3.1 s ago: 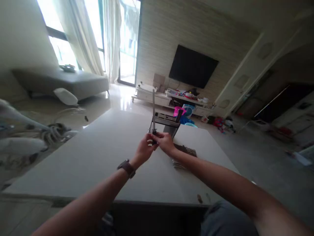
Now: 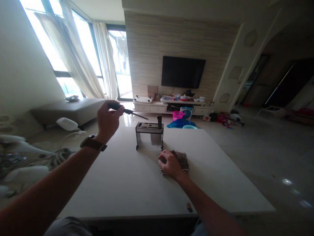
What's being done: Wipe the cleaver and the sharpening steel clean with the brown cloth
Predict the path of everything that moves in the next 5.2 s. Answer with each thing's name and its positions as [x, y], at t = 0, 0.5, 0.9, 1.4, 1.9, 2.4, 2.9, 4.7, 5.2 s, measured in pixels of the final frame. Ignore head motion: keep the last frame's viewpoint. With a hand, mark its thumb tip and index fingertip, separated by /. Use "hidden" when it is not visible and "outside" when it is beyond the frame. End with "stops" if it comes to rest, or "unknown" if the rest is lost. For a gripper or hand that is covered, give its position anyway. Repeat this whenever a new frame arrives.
black-handled sharpening steel: [130, 112] [141, 113] [143, 113] [143, 112] [144, 112] [145, 112] [152, 107] hidden [151, 124]
left hand: [124, 107]/[120, 105] [140, 108]/[137, 105] [141, 107]/[139, 104] [142, 106]/[139, 104] [143, 106]/[141, 104] [145, 104]/[143, 103] [155, 98]/[153, 89] unknown

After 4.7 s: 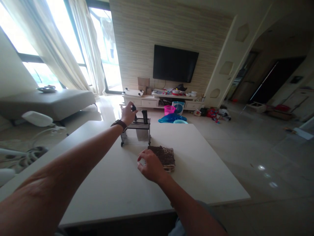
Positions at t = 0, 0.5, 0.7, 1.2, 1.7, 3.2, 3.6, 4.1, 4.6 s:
right hand: [138, 164]/[137, 163] [138, 165]/[137, 163] [138, 165]/[137, 164] [136, 164]/[135, 162] [150, 144]/[139, 143] [144, 150]/[134, 146] [149, 150]/[143, 145] stops

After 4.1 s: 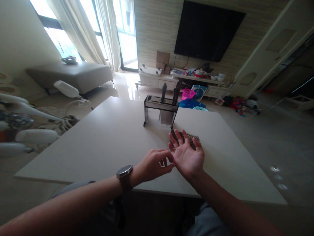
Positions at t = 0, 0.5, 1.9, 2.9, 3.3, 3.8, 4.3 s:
right hand: [193, 137]/[183, 130] [193, 137]/[184, 130] [197, 137]/[188, 131] [196, 138]/[185, 131] [194, 138]/[184, 131] [200, 135]/[188, 129] [197, 137]/[185, 130]

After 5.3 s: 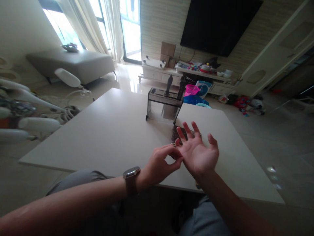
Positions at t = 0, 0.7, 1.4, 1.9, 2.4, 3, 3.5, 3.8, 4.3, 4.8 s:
left hand: [181, 158]/[181, 161] [181, 158]/[181, 159] [179, 156]/[179, 158] [181, 155]/[181, 158] [179, 155]/[179, 157] [181, 154]/[181, 157] [180, 155]/[179, 157] [180, 151]/[179, 153] [183, 156]/[182, 156] [180, 154]/[181, 155]

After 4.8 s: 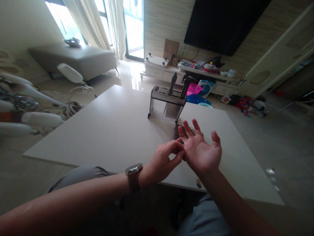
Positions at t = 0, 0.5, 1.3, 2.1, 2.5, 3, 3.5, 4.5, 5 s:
black-handled cleaver: [174, 108] [174, 108] [174, 108] [174, 108] [174, 108] [172, 105] [179, 77] [141, 137] [137, 122]
left hand: [184, 153]/[184, 154] [187, 161]/[185, 162] [184, 153]/[193, 143] [170, 152]/[173, 156] [165, 150]/[168, 151] [155, 149]/[157, 151] [154, 146]/[156, 147] [157, 141]/[161, 147] [157, 142]/[153, 146]
right hand: [214, 128]/[197, 120] [218, 128]/[200, 120] [219, 126]/[201, 115] [191, 133]/[186, 130] [185, 98]/[192, 95] [181, 88]/[184, 82] [200, 49]/[204, 38] [152, 162]/[148, 158] [202, 144]/[204, 145]

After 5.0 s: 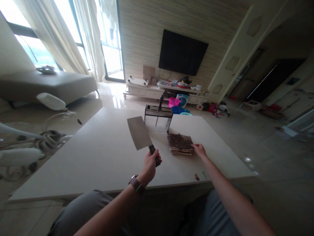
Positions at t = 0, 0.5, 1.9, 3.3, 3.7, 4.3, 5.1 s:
black-handled cleaver: [141, 136] [158, 132] [181, 143] [180, 156] [172, 146] [178, 156] [172, 159]
folded brown cloth: [181, 144] [180, 144] [183, 153] [190, 151] [192, 150] [194, 150] [191, 150]
left hand: [160, 148]/[157, 153] [168, 155]/[164, 158] [179, 173]/[175, 174] [180, 176]/[176, 178] [177, 169]/[172, 171] [179, 174]/[173, 177] [168, 173]/[159, 174]
right hand: [191, 144]/[193, 145] [186, 142]/[184, 142] [184, 158]/[181, 155] [190, 149]/[188, 149] unknown

